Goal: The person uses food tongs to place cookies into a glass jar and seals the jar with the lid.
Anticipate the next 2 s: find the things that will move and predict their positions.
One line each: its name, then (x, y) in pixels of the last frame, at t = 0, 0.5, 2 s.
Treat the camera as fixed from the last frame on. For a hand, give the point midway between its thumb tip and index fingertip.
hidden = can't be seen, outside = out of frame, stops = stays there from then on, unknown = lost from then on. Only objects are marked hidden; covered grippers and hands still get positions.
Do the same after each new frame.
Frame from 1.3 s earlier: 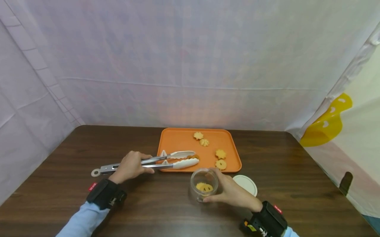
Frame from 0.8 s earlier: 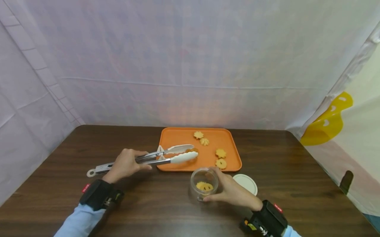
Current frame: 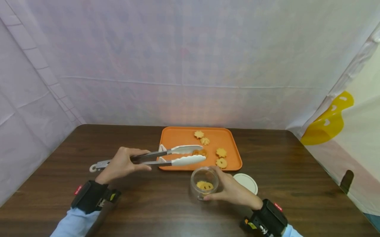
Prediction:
metal tongs with white tips: (153, 159) (154, 164) (159, 171)
dark orange cookie: (200, 153) (203, 163) (205, 180)
left hand: (150, 161) (150, 166) (154, 172)

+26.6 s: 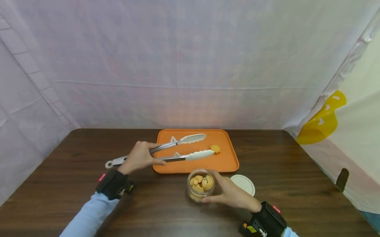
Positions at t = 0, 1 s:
metal tongs with white tips: (163, 153) (171, 151)
left hand: (163, 153) (173, 152)

